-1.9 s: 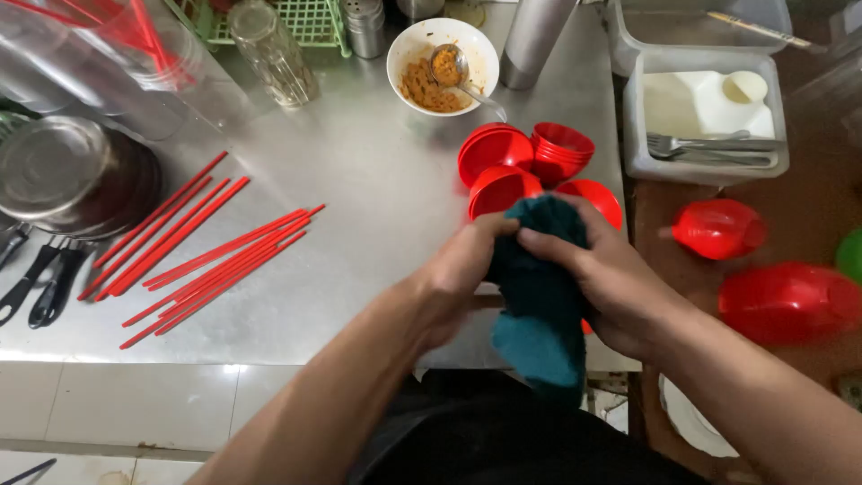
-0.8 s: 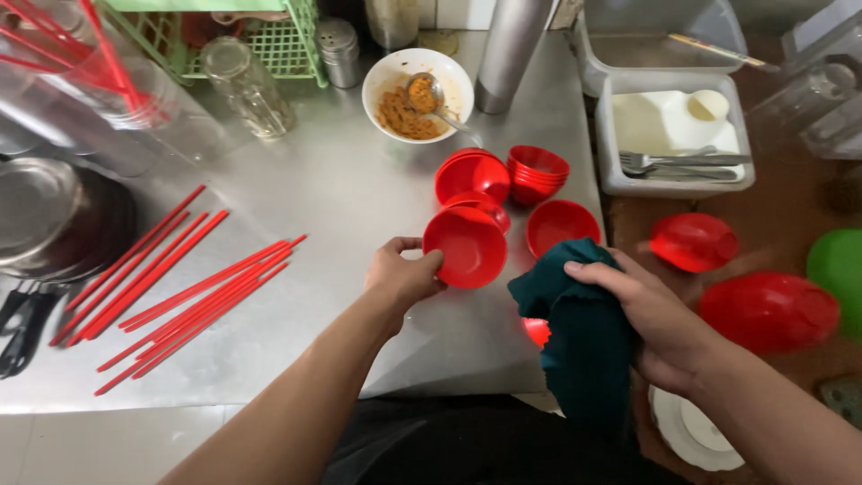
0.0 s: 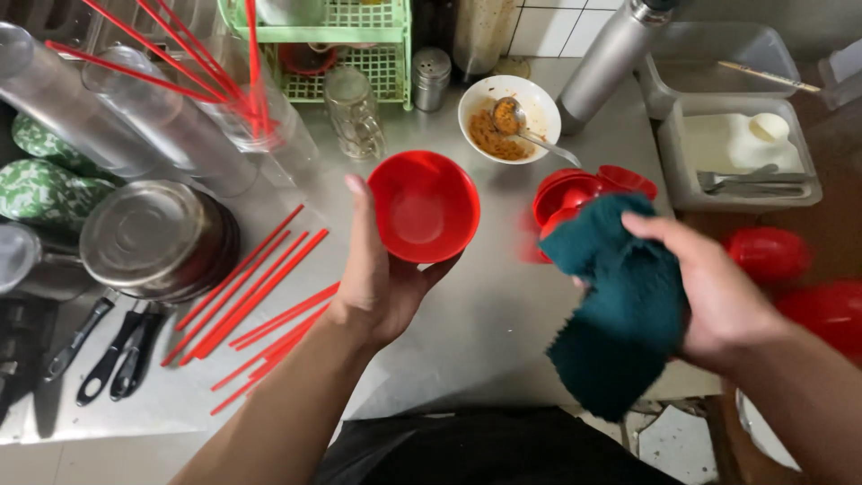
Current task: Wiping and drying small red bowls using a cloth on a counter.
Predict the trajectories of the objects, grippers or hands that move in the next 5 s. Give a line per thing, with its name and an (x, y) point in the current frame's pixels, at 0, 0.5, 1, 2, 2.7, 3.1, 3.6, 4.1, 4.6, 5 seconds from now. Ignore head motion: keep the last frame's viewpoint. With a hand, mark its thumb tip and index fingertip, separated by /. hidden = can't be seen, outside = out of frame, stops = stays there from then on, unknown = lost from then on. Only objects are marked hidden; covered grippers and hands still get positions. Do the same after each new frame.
dark teal cloth: (617, 296) (351, 250) (399, 289) (332, 306) (393, 269) (450, 208) (431, 245) (333, 212) (325, 179) (395, 261)
small red plastic bowl: (422, 206) (327, 198) (347, 181) (330, 171) (303, 131) (288, 144) (317, 170) (273, 148) (286, 209) (312, 208)
left hand: (344, 180)/(422, 172) (290, 148)/(393, 186) (370, 144)/(384, 155) (325, 127)/(381, 105) (239, 120)/(331, 47) (297, 156)/(320, 73) (330, 247)/(338, 154) (230, 98)/(311, 108) (243, 90)/(367, 132) (263, 131)/(385, 182)
right hand: (637, 222)/(596, 236) (354, 255)/(341, 193) (362, 164)/(328, 173) (344, 194)/(350, 162) (398, 146)/(379, 157) (444, 108)/(444, 126) (395, 187)/(409, 154) (310, 250)/(280, 201) (322, 209)/(303, 147) (386, 171)/(398, 114)

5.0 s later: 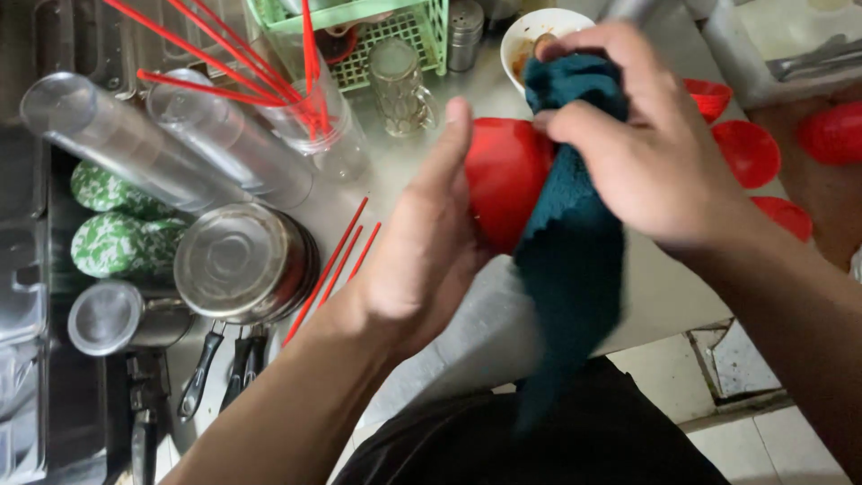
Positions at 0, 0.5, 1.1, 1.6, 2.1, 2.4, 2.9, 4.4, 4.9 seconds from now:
dark teal cloth: (572, 222) (622, 145) (811, 103) outside outside outside outside (813, 178) (710, 221)
small red plastic bowl: (509, 182) (643, 179) (796, 176) (740, 63) outside (824, 82) outside (697, 193) (672, 183)
left hand: (449, 110)/(557, 140) (474, 84)/(618, 73) (778, 43)/(832, 72) (641, 73)/(745, 18) outside (715, 76)/(829, 14) outside (655, 137)/(743, 119) (642, 111)/(687, 128)
right hand: (551, 129)/(549, 64) (591, 204)/(592, 64) outside/(812, 12) outside outside outside outside (801, 158)/(769, 112) (710, 81)/(656, 106)

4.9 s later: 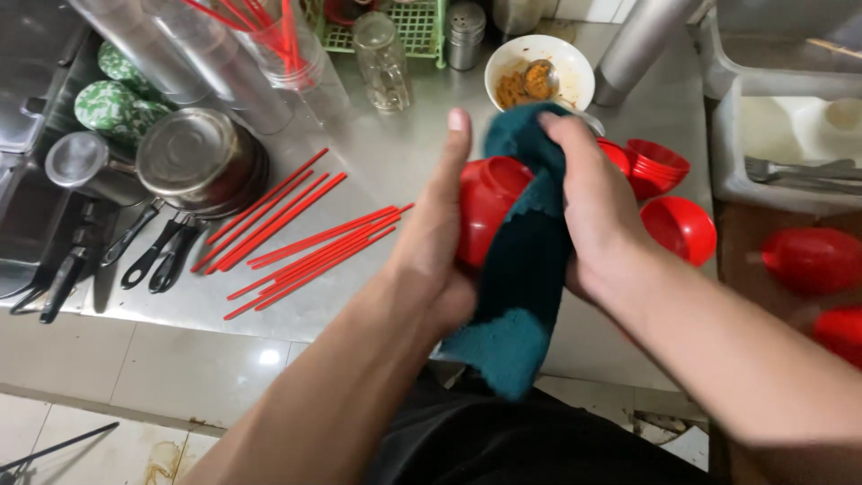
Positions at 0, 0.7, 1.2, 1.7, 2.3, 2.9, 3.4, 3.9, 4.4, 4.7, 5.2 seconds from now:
dark teal cloth: (523, 256) (467, 229) (476, 198) (440, 213) (394, 168) (406, 176) (420, 173) (410, 169) (353, 151) (310, 143) (328, 146)
small red plastic bowl: (492, 205) (446, 175) (437, 189) (422, 210) (408, 186) (392, 157) (393, 114) (378, 120) (332, 137) (284, 91) (291, 89)
left hand: (455, 119)/(536, 164) (395, 100)/(493, 154) (377, 83)/(485, 152) (375, 104)/(473, 155) (354, 109)/(459, 144) (327, 72)/(456, 113) (300, 73)/(444, 84) (263, 41)/(420, 74) (213, 21)/(380, 70) (186, 41)/(341, 56) outside/(351, 35)
right hand: (542, 119)/(508, 132) (498, 126)/(485, 138) (460, 105)/(458, 118) (406, 145)/(417, 124) (384, 150)/(392, 123) (382, 120)/(398, 93) (431, 62)/(432, 74) (422, 32)/(415, 50) (311, 10)/(324, 31) (315, 28)/(324, 37) (271, 22)/(300, 31)

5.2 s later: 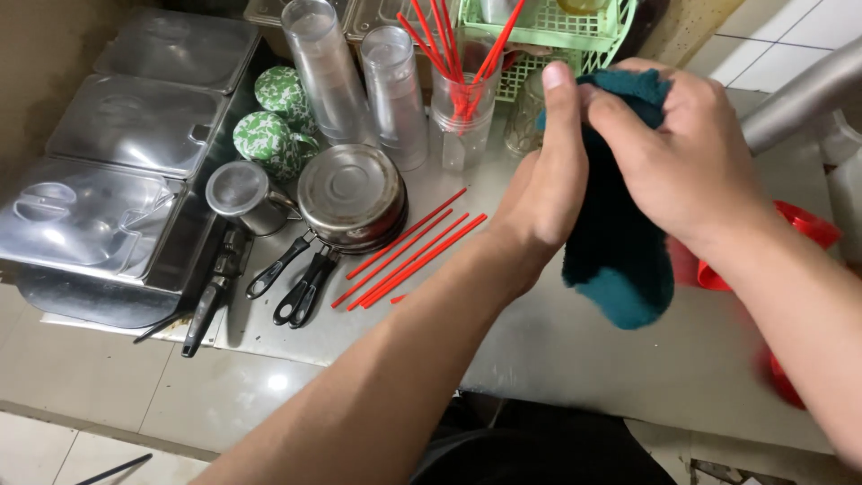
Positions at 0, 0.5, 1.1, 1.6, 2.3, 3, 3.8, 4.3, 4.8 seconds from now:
dark teal cloth: (613, 216) (620, 185) (623, 208) (647, 217) (646, 212) (686, 237) (771, 234) (790, 249) (799, 251)
small red plastic bowl: (562, 154) (568, 153) (583, 162) (593, 185) (587, 178) (631, 201) (698, 202) (721, 194) (720, 228)
left hand: (555, 64)/(616, 107) (487, 95)/(624, 120) (495, 67)/(650, 114) (524, 55)/(653, 101) (503, 59)/(653, 108) (543, 91)/(680, 132) (590, 131)/(748, 130) (591, 116)/(749, 129) (623, 113)/(758, 147)
right hand: (592, 99)/(599, 105) (673, 107)/(657, 107) (678, 70)/(652, 84) (637, 66)/(622, 89) (662, 53)/(633, 73) (710, 82)/(668, 111) (842, 116)/(777, 140) outside/(794, 103) (786, 101)/(738, 132)

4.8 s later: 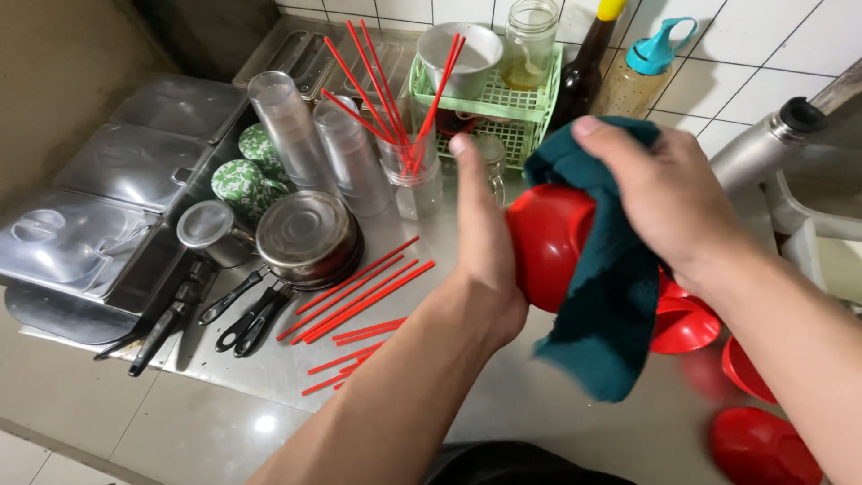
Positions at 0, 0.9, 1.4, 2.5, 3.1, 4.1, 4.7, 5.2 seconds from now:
dark teal cloth: (609, 263) (551, 250) (594, 278) (525, 244) (539, 307) (493, 274) (466, 262) (448, 274)
small red plastic bowl: (550, 242) (516, 222) (570, 209) (489, 206) (493, 183) (470, 140) (470, 124) (464, 154)
left hand: (448, 141)/(585, 177) (429, 176)/(584, 202) (552, 197)/(530, 159) (440, 138)/(521, 166) (490, 133)/(499, 155) (459, 100)/(479, 142) (465, 77)/(475, 98) (464, 111)/(477, 132)
right hand: (572, 134)/(559, 162) (494, 234)/(517, 173) (617, 204)/(605, 164) (516, 255)/(511, 199) (518, 209)/(520, 188) (495, 156)/(488, 171) (485, 142)/(477, 134) (479, 168)/(471, 150)

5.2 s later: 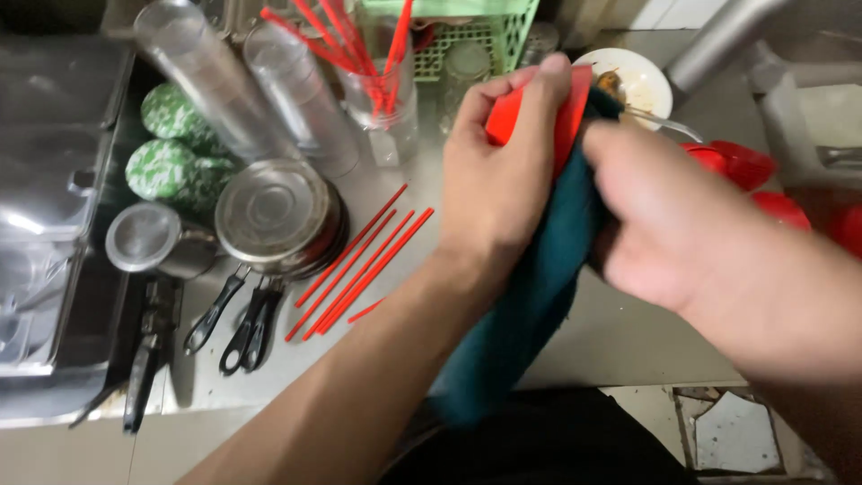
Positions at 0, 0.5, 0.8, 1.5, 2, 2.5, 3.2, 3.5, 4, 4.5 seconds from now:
dark teal cloth: (539, 269) (528, 318) (587, 228) (544, 300) (654, 284) (780, 285) outside outside outside outside
small red plastic bowl: (541, 119) (543, 192) (555, 184) (555, 178) (616, 197) (766, 185) outside outside outside outside
left hand: (557, 62)/(542, 82) (557, 169)/(546, 173) (553, 131)/(551, 160) (541, 143)/(549, 169) (591, 136)/(589, 150) (770, 169)/(718, 184) outside outside outside outside
right hand: (558, 133)/(537, 108) (546, 182)/(514, 186) (563, 217)/(552, 182) (566, 204)/(549, 196) (682, 167)/(613, 185) outside/(757, 160) outside unknown

